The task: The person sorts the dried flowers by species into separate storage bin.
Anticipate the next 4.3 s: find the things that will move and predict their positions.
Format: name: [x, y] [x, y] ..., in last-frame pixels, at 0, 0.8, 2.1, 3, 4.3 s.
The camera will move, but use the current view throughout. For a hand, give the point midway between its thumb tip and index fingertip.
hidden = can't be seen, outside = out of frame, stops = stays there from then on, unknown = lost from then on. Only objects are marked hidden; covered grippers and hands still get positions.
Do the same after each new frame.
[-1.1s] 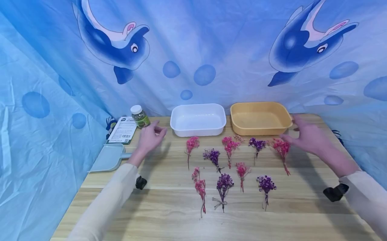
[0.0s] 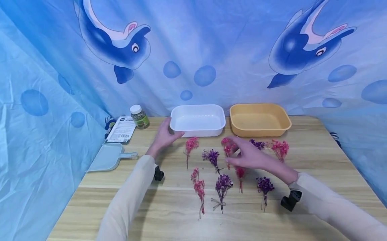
right hand: [222, 150] [204, 149] [182, 153] [184, 153] [187, 146]

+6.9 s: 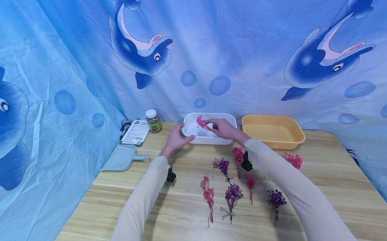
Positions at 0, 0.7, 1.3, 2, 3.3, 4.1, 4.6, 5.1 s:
pink dried flower sprig: [203, 124] [203, 133] stops
right hand: [205, 126] [204, 127] [220, 121] [242, 141] [240, 154] [237, 158] [238, 157] [240, 153]

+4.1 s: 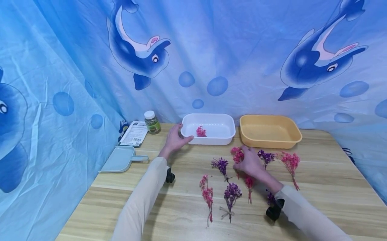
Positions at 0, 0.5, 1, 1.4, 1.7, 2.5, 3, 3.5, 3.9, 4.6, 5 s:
pink dried flower sprig: [238, 156] [238, 156] [241, 152] [242, 147] [241, 142] [229, 129] [220, 123] [216, 123] [210, 125] [212, 131] [212, 131]
right hand: [235, 158] [236, 157] [238, 153] [239, 149] [239, 144] [228, 132] [218, 126] [213, 125] [209, 126] [213, 123] [227, 119]

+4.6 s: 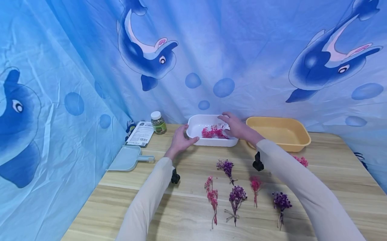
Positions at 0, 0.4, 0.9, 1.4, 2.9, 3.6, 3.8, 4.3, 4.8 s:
right hand: [219, 124] [233, 121] [249, 126] [263, 132] [306, 171] [302, 172] [302, 172] [303, 172] [306, 172]

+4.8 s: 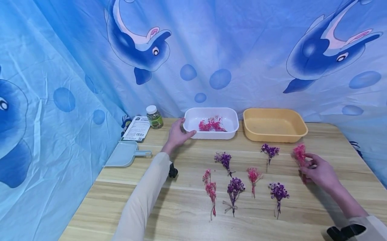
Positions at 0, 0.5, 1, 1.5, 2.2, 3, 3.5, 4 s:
pink dried flower sprig: [301, 155] [300, 149] [293, 138] [274, 126] [246, 117] [223, 113] [214, 116] [205, 124]
right hand: [303, 163] [302, 157] [294, 145] [275, 133] [247, 122] [224, 117] [216, 119] [208, 123]

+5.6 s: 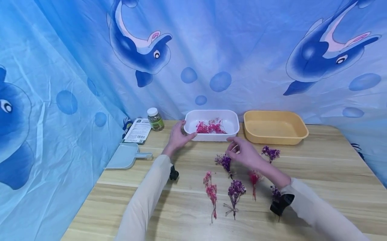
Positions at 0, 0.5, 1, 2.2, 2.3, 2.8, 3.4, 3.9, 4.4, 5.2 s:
slender pink dried flower sprig: [211, 191] [211, 191] [211, 191] [210, 195] [209, 194] [207, 195] [208, 194] [212, 185] [219, 170] [226, 144]
right hand: [224, 148] [217, 171] [211, 185] [205, 194] [204, 194] [202, 197] [203, 196] [206, 185] [214, 170] [221, 145]

